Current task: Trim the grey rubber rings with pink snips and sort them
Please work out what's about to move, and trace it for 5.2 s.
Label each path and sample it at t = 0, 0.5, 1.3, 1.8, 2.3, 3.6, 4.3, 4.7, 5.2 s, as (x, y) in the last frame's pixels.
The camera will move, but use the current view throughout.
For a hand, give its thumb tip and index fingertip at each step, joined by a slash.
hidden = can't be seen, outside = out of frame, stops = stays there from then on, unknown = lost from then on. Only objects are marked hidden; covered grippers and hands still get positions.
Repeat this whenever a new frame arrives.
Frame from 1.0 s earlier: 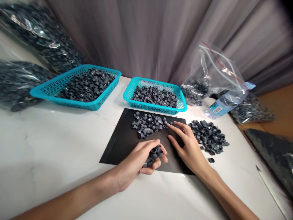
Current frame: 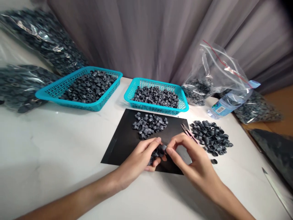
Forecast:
handful of grey rubber rings: (156, 154) (155, 154) (154, 155) (154, 156) (157, 156) (155, 157) (155, 158) (149, 151) (123, 123)
right hand: (171, 148)/(170, 151) (167, 153)/(163, 149) (162, 164)/(156, 160) (167, 163)/(158, 161) (158, 161)/(154, 160) (159, 165)/(158, 161) (156, 165)/(153, 156) (171, 146)/(166, 141) (157, 151)/(142, 141)

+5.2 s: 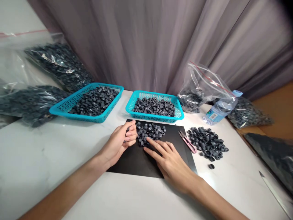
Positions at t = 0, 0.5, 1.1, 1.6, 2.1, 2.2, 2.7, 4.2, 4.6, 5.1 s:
clear zip bag partly filled with rings: (201, 89) (201, 89) (201, 89) (201, 89) (193, 91) (192, 92) (191, 86) (203, 84) stops
grey rubber ring: hidden (151, 147) (159, 149) (159, 149) (159, 149) (159, 149) (159, 149) (159, 149) (159, 150) (163, 148)
grey rubber ring: hidden (152, 144) (158, 144) (158, 144) (158, 144) (158, 144) (158, 144) hidden hidden hidden
left hand: (138, 123)/(130, 132) (139, 123)/(132, 132) (140, 123)/(133, 133) (195, 68)/(185, 81) (216, 78)/(214, 75) (212, 81)/(210, 77) (198, 82)/(196, 78) (168, 138)/(167, 137) (161, 153)/(162, 148) (160, 152)/(167, 145)
right hand: (159, 159)/(144, 149) (159, 158)/(151, 151) (167, 150)/(167, 150) (162, 147)/(160, 149) (160, 145)/(159, 145) (161, 144)/(160, 145) (162, 143)/(160, 144) (171, 142)/(167, 138) (171, 144)/(169, 145) (166, 149)/(165, 151)

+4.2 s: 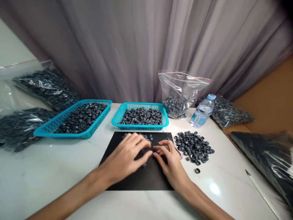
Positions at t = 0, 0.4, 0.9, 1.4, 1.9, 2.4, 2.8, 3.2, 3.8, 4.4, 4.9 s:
grey rubber ring: (145, 164) (145, 163) (147, 160) (148, 161) (152, 158) (148, 160) (147, 158) (146, 158) (143, 156) (145, 160) (145, 161)
grey rubber ring: hidden hidden hidden hidden hidden hidden hidden hidden (152, 161) (157, 155) (152, 162)
left hand: (151, 150)/(151, 148) (147, 166)/(150, 160) (145, 164)/(152, 157) (148, 163)/(152, 161) (147, 164)/(153, 158) (148, 164)/(151, 160) (148, 161)/(151, 155) (148, 161)/(152, 155) (144, 157)/(150, 152) (150, 166)/(151, 160) (150, 167)/(149, 159)
right hand: (157, 152)/(154, 149) (156, 155)/(155, 157) (150, 161)/(150, 163) (154, 162)/(153, 164) (154, 156)/(156, 160) (154, 158)/(154, 162) (154, 159)/(153, 159) (151, 165)/(151, 161) (154, 158)/(154, 161) (158, 153)/(159, 157) (155, 160)/(155, 163)

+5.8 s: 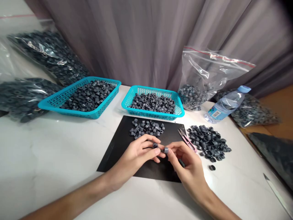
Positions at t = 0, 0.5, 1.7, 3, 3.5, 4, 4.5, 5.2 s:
grey rubber ring: (155, 146) (153, 158) hidden hidden hidden hidden hidden hidden
grey rubber ring: hidden hidden (156, 154) (154, 148) (160, 151) stops
left hand: (161, 150)/(160, 145) (159, 148)/(163, 154) (158, 142)/(150, 149) (153, 142)/(155, 150) (159, 146)/(159, 153) (160, 147)/(158, 160) (160, 149)/(161, 156) (161, 148)/(158, 155)
right hand: (168, 152)/(166, 153) (168, 156)/(166, 151) (160, 158)/(155, 154) (162, 155)/(154, 146) (163, 157)/(165, 152) (163, 156)/(165, 150) (163, 155)/(166, 148) (165, 155)/(164, 152)

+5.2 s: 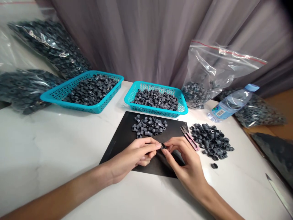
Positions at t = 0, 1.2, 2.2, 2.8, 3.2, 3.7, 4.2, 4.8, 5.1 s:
grey rubber ring: hidden hidden hidden (163, 136) (163, 147) (161, 147) hidden hidden hidden
left hand: (163, 143)/(160, 150) (160, 138)/(151, 151) (143, 137)/(135, 138) (151, 133)/(145, 139) (155, 141)/(152, 148) (157, 141)/(154, 148) (155, 137)/(156, 149) (158, 138)/(158, 153) (160, 142)/(162, 152)
right hand: (167, 151)/(166, 148) (167, 145)/(158, 134) (167, 147)/(162, 137) (170, 149)/(163, 141) (167, 153)/(166, 154) (165, 154)/(163, 149) (171, 152)/(168, 138) (163, 154)/(161, 150) (160, 154)/(156, 145)

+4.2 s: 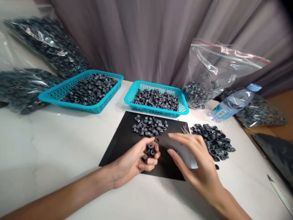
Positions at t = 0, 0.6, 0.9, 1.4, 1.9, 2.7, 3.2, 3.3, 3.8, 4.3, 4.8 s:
handful of grey rubber rings: (149, 153) (149, 156) (151, 156) (149, 153) (148, 153) (149, 152) (149, 151) (149, 151) (135, 144) hidden hidden
grey rubber ring: (157, 141) (157, 141) (157, 141) (157, 140) (159, 147) (159, 147) (160, 148) (161, 148) hidden hidden hidden
left hand: (156, 138)/(156, 150) (158, 139)/(158, 154) (160, 143)/(163, 154) (157, 139)/(160, 151) (156, 140)/(160, 149) (157, 141)/(160, 148) (155, 139)/(161, 146) (155, 139)/(161, 146) (153, 130)/(141, 141) (140, 136)/(143, 135) (143, 134)/(142, 135)
right hand: (172, 153)/(169, 139) (164, 155)/(161, 152) (161, 156)/(157, 147) (163, 150)/(155, 146) (168, 156)/(160, 152) (173, 153)/(167, 155) (173, 145)/(168, 145) (173, 145)/(168, 145) (171, 146)/(167, 147) (171, 147)/(166, 149) (169, 148)/(165, 149)

